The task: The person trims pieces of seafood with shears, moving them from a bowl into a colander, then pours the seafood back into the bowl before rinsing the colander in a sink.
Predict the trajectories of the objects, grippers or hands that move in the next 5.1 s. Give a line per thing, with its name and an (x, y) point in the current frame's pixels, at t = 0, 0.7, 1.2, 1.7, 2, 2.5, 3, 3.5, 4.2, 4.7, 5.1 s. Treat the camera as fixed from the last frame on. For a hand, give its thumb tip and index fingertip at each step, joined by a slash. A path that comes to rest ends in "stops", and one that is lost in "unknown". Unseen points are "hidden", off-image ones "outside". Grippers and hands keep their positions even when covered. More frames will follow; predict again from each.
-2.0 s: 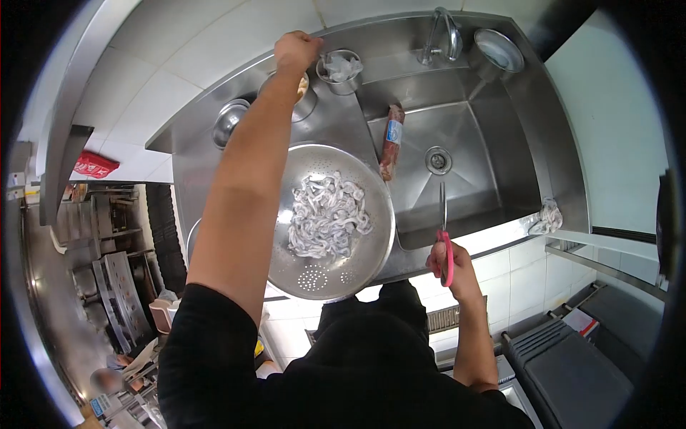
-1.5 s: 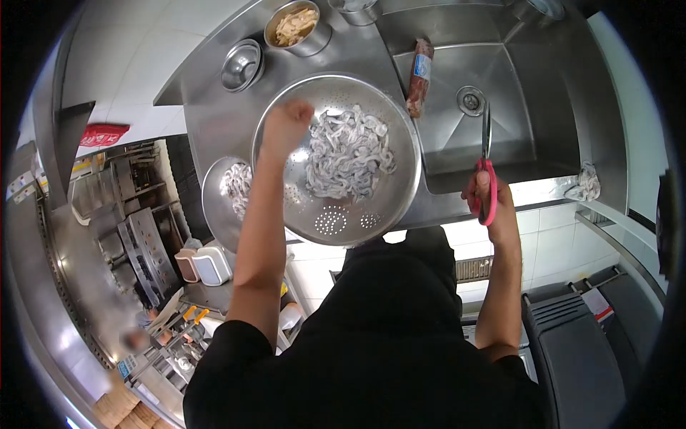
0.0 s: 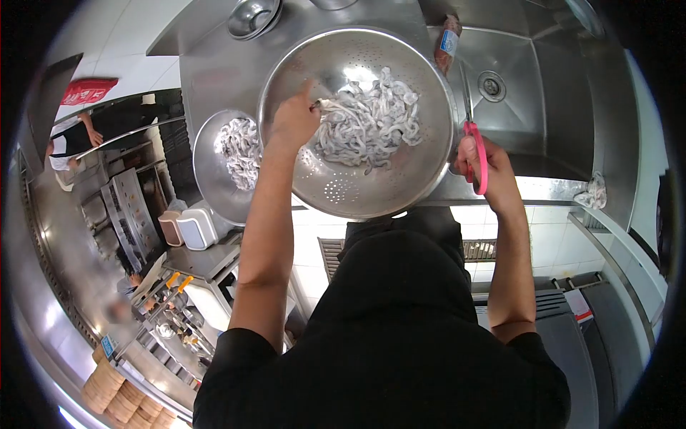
pink-handled kitchen shears: (471, 128) (370, 160) (293, 181) (269, 193) (248, 202) (224, 206) (214, 204) (232, 203) (241, 214) (248, 216) (247, 214)
pale grey seafood piece: (328, 106) (305, 120) (245, 158) (227, 188) (216, 198) (210, 190) (215, 190) (213, 193) (212, 195) (213, 193) (218, 196)
left hand: (315, 109)/(316, 97) (300, 128)/(291, 121) (243, 170)/(236, 156) (225, 204)/(215, 195) (215, 203)/(210, 199) (207, 196)/(214, 181) (217, 191)/(227, 196) (225, 198)/(206, 180) (217, 198)/(214, 186) (209, 194)/(219, 195) (219, 201)/(229, 207)
right hand: (463, 139)/(460, 160) (370, 172)/(379, 201) (296, 186)/(311, 220) (265, 212)/(294, 221) (248, 219)/(277, 227) (223, 208)/(254, 226) (211, 195)/(235, 220) (226, 198)/(256, 220) (241, 227)/(275, 236) (248, 232)/(280, 235) (243, 239)/(275, 231)

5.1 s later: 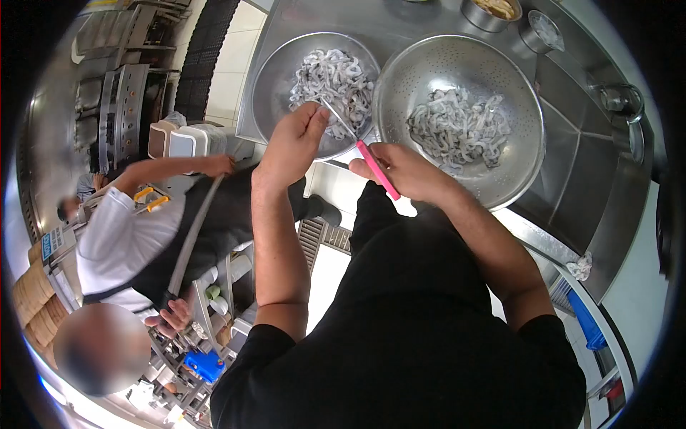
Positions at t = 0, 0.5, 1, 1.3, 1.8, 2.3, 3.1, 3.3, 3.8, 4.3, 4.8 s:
pink-handled kitchen shears: (359, 143) (354, 144) (344, 139) (334, 130) (329, 121) (492, 104) (555, 152) (562, 156) (562, 153) (552, 150) (548, 150)
pale grey seafood piece: (323, 107) (322, 119) (315, 118) (311, 115) (307, 113) (305, 101) hidden hidden hidden hidden hidden
curled grey seafood piece: hidden hidden hidden hidden hidden hidden (461, 142) (458, 116) (446, 103) (356, 78) hidden
left hand: (325, 113)/(324, 126) (325, 126)/(325, 135) (314, 118)/(313, 136) (312, 115)/(314, 129) (305, 111)/(305, 123) (306, 102)/(306, 93) (456, 146)/(462, 137) (456, 121)/(462, 115) (444, 95)/(458, 91) (348, 50)/(359, 43) (447, 115)/(444, 96)
right hand: (348, 167)/(372, 177) (346, 166)/(375, 178) (338, 165)/(366, 169) (324, 153)/(362, 159) (318, 140)/(351, 151) (489, 104)/(479, 130) (550, 157)/(536, 175) (560, 161)/(543, 176) (557, 157)/(543, 175) (549, 155)/(533, 167) (541, 154)/(530, 173)

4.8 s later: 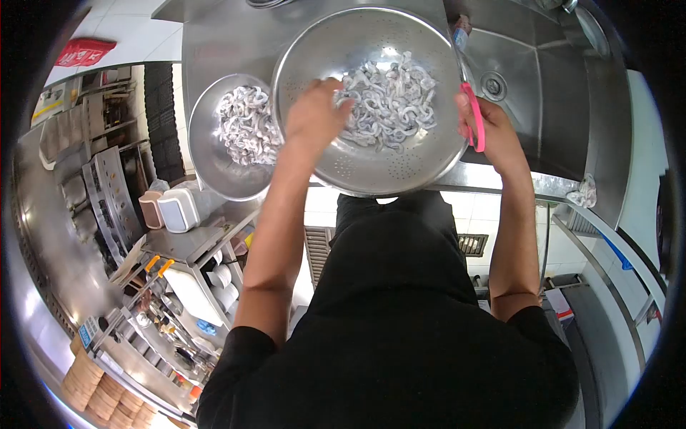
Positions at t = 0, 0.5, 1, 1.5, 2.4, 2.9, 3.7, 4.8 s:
large pale seafood clump: hidden (395, 91) (385, 96) (312, 80) (280, 78) (246, 78) (182, 131) hidden
left hand: (346, 103)/(337, 85) (402, 117)/(406, 92) (384, 103)/(384, 91) (316, 91)/(315, 73) (284, 88)/(284, 68) (233, 85)/(238, 71) (169, 132)/(172, 129) (288, 109)/(285, 92)
right hand: (455, 96)/(458, 121) (457, 101)/(458, 127) (459, 102)/(459, 130) (455, 103)/(458, 127) (448, 107)/(450, 127) (451, 106)/(454, 128) (447, 108)/(453, 129) (460, 110)/(460, 129)

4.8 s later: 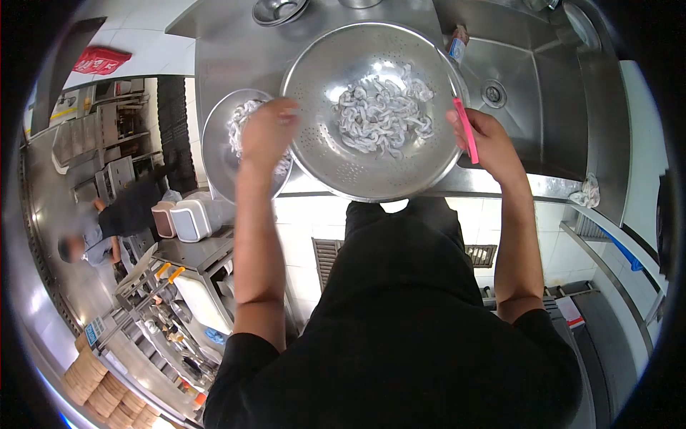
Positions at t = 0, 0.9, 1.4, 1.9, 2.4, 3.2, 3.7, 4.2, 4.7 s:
pink-handled kitchen shears: (458, 102) (462, 105) (461, 109) (461, 106) (457, 111) (456, 114) (427, 129) (400, 142) (421, 129)
thin grey seafood strip: hidden hidden hidden hidden (359, 116) (345, 108) (320, 90) (269, 111) (246, 125)
left hand: (293, 120)/(291, 105) (331, 110)/(333, 102) (326, 104)/(336, 94) (232, 140)/(224, 127) (361, 125)/(361, 117) (348, 116)/(342, 105) (306, 97)/(310, 83) (261, 118)/(265, 93) (249, 133)/(241, 119)
right hand: (448, 113)/(453, 133) (452, 115)/(457, 134) (451, 122)/(454, 139) (452, 118)/(455, 136) (446, 124)/(452, 141) (447, 130)/(450, 144) (419, 144)/(428, 166) (393, 163)/(404, 177) (413, 148)/(417, 157)

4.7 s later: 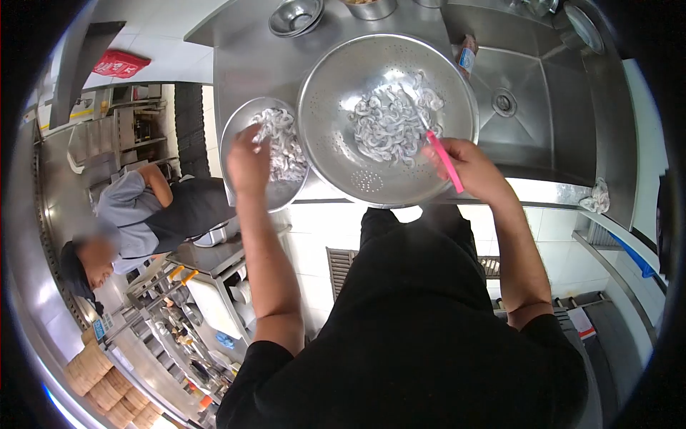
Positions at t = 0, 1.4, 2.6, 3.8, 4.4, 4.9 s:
pink-handled kitchen shears: (431, 135) (447, 132) (364, 143) (244, 161) (263, 140) (273, 176)
pale seafood strip: hidden (356, 124) (328, 111) (244, 155) (242, 162) (236, 155)
left hand: (267, 139)/(260, 125) (351, 130)/(351, 122) (313, 113)/(315, 108) (249, 162)/(258, 157) (245, 172)/(232, 157) (239, 160)/(227, 155)
right hand: (423, 153)/(428, 163) (439, 145)/(446, 163) (379, 145)/(373, 188) (244, 153)/(274, 177) (261, 125)/(279, 157) (269, 180)/(303, 203)

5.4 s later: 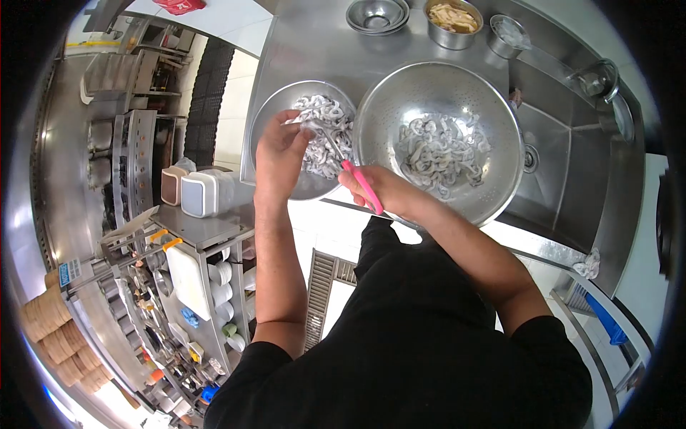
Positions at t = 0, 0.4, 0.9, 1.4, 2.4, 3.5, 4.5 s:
pink-handled kitchen shears: (345, 163) (349, 162) (338, 161) (329, 164) (321, 142) (520, 173) (461, 151)
pale seafood strip: (304, 120) (320, 136) (315, 150) (305, 153) hidden hidden hidden
left hand: (305, 131)/(301, 119) (317, 137)/(317, 133) (310, 144)/(315, 145) (300, 147)/(304, 147) (291, 138)/(291, 132) (477, 165)/(468, 151) (453, 162)/(453, 165)
right hand: (337, 175)/(362, 201) (336, 181)/(365, 191) (328, 191)/(364, 182) (318, 190)/(355, 188) (305, 141)/(340, 169) (514, 175)/(504, 182) (485, 155)/(488, 150)

